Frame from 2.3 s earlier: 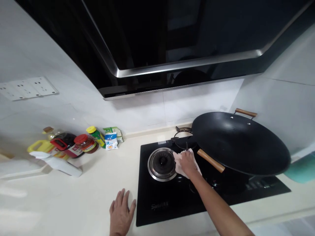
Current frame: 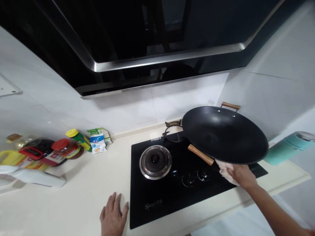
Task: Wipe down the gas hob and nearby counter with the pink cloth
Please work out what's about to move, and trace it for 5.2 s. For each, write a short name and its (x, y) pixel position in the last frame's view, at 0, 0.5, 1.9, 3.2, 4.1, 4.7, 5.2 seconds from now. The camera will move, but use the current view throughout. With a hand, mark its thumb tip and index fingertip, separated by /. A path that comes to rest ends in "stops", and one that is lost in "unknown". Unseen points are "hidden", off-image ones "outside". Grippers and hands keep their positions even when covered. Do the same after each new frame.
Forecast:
pink cloth: (228, 172) (209, 192) (229, 173) (173, 178) (240, 180) (207, 201) (202, 207)
right hand: (228, 170)/(228, 163) (209, 199)/(204, 186) (230, 172)/(230, 165) (162, 187)/(163, 170) (236, 186)/(233, 174) (197, 206)/(201, 187) (200, 221)/(194, 199)

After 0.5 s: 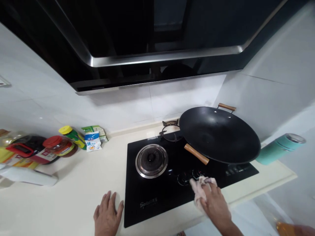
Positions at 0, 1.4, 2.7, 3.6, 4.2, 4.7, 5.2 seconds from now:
pink cloth: (203, 190) (223, 172) (168, 176) (233, 179) (201, 199) (196, 204) (156, 211)
right hand: (203, 197)/(199, 184) (224, 171)/(224, 164) (158, 185)/(159, 169) (229, 185)/(227, 174) (192, 204)/(196, 186) (193, 218)/(189, 197) outside/(145, 210)

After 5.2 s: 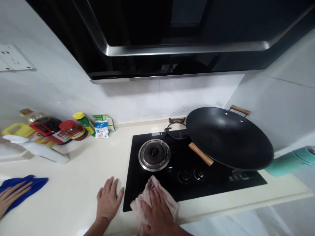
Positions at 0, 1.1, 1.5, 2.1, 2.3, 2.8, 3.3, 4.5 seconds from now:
pink cloth: (154, 202) (140, 206) (186, 207) (189, 204) (150, 211) (143, 214) (147, 210) (115, 211)
left hand: (121, 189)/(117, 180) (121, 190)/(118, 181) (120, 189)/(118, 181) (122, 189)/(119, 180) (121, 189)/(119, 180) (129, 197)/(129, 183) outside/(163, 208) (117, 207)/(123, 201)
right hand: (147, 227)/(143, 199) (131, 233)/(129, 206) (182, 221)/(175, 201) (179, 205)/(184, 188) (140, 220)/(140, 197) (178, 195)/(179, 185) (180, 194)/(181, 185) (180, 193)/(180, 185)

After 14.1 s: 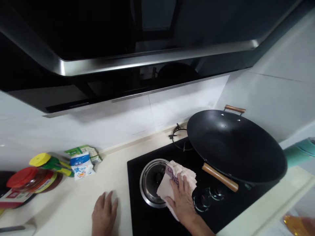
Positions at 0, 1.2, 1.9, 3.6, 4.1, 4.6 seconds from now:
pink cloth: (176, 184) (135, 202) (182, 184) (223, 183) outside (253, 216)
left hand: (116, 198)/(115, 190) (112, 206)/(113, 196) (113, 203)/(113, 194) (114, 199)/(113, 192) stops
right hand: (170, 194)/(172, 180) (126, 230)/(128, 210) (177, 188)/(176, 181) (225, 181)/(223, 176) outside (255, 207)/(246, 195)

